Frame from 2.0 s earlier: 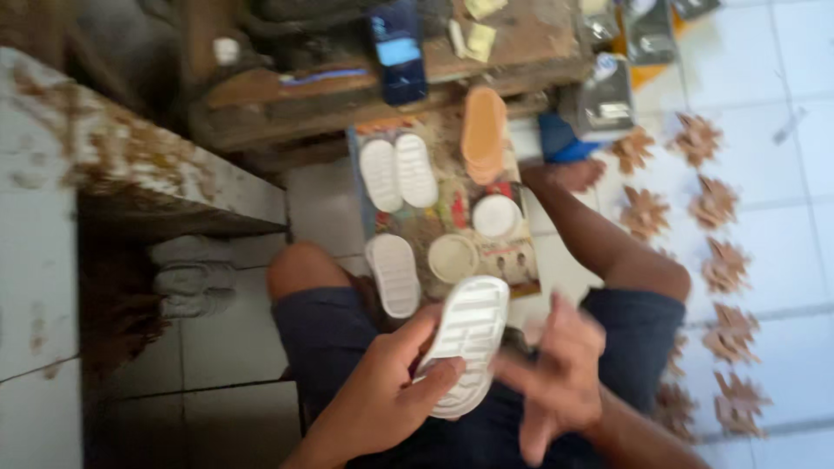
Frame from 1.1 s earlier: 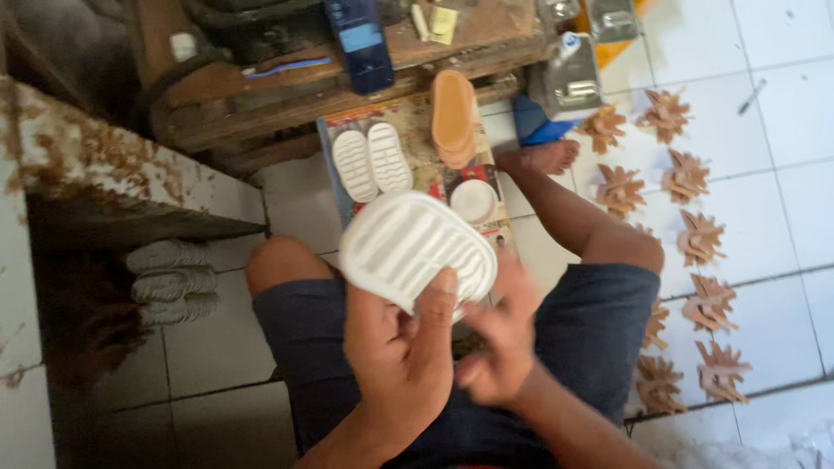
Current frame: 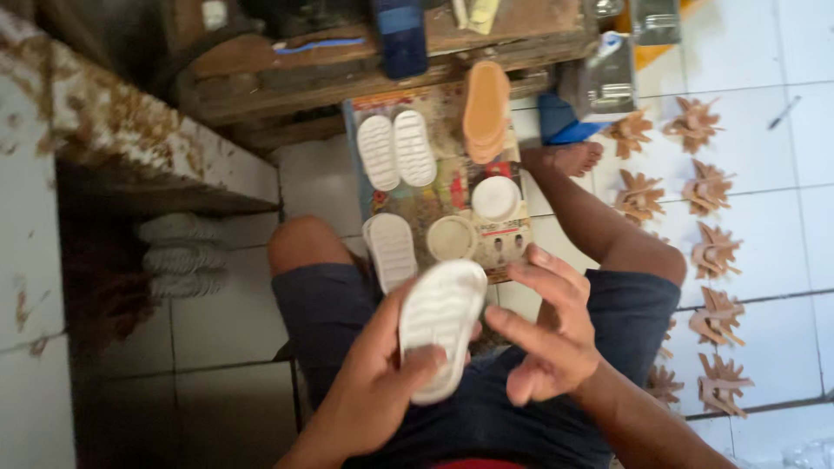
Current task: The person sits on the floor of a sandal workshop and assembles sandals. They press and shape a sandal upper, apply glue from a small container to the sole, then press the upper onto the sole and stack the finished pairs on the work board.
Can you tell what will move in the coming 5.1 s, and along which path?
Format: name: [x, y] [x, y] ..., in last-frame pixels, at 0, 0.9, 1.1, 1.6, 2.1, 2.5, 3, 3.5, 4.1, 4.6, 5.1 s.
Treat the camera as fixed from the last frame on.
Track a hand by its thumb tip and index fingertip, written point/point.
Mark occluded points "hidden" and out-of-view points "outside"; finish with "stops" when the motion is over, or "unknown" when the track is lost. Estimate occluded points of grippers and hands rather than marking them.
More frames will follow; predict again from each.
white ribbed sandal sole: [440, 328] [515, 289] [498, 255] [480, 261] [497, 276] [515, 292] [501, 311] [466, 331] [404, 223] [392, 132] [390, 132]
left hand: [437, 352]/[443, 278] [502, 317]/[502, 238] [498, 296]/[485, 215] [486, 290]/[467, 222] [453, 275]/[488, 214] [471, 277]/[497, 226] [459, 329]/[477, 266] [425, 315]/[451, 279] [355, 208]/[377, 199] [359, 116]/[347, 106] [397, 265]/[383, 220]
right hand: [521, 382]/[501, 301] [533, 406]/[523, 308] [508, 408]/[502, 316] [524, 421]/[490, 326] [453, 383]/[474, 276] [469, 349]/[506, 251] [499, 372]/[535, 276] [447, 363]/[464, 281] [489, 211]/[475, 193] [423, 124]/[441, 110] [454, 275]/[455, 233]

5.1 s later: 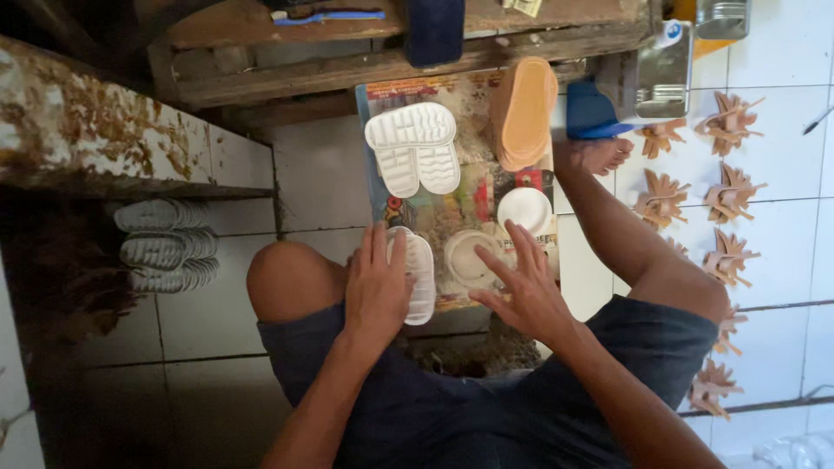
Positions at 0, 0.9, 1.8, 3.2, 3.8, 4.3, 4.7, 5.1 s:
white ribbed sandal sole: [413, 276] [523, 440] [565, 380] [602, 455] [532, 429] [557, 411] [549, 402] [541, 378]
left hand: [412, 279]/[399, 230] [510, 444]/[509, 357] [492, 366]/[499, 330] [548, 434]/[550, 365] [537, 417]/[487, 351] [508, 385]/[530, 305] [506, 363]/[537, 282] [501, 353]/[527, 283]
right hand: [474, 292]/[479, 247] outside/[531, 380] [542, 426]/[492, 359] outside/[585, 385] outside/[517, 404] outside/[500, 378] [478, 425]/[514, 334] [460, 442]/[481, 350]

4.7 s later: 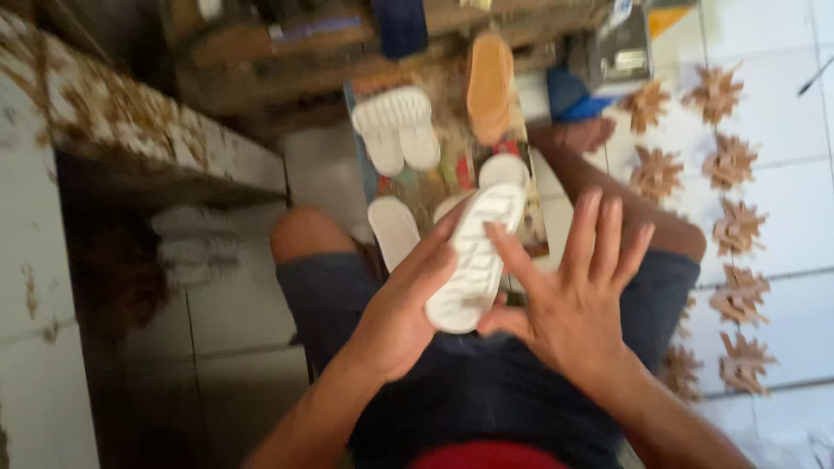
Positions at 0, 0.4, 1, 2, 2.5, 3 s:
white ribbed sandal sole: [474, 258] [471, 247] [467, 291] [405, 169] [404, 152] [404, 152]
left hand: [440, 236]/[477, 188] [439, 234]/[473, 194] [439, 298]/[448, 253] [376, 165]/[362, 155] [388, 172]/[361, 161] [392, 175]/[364, 152]
right hand: [454, 345]/[472, 249] [438, 361]/[448, 270] [458, 336]/[466, 247] [446, 165]/[457, 143] [443, 168]/[459, 137] [441, 190]/[460, 140]

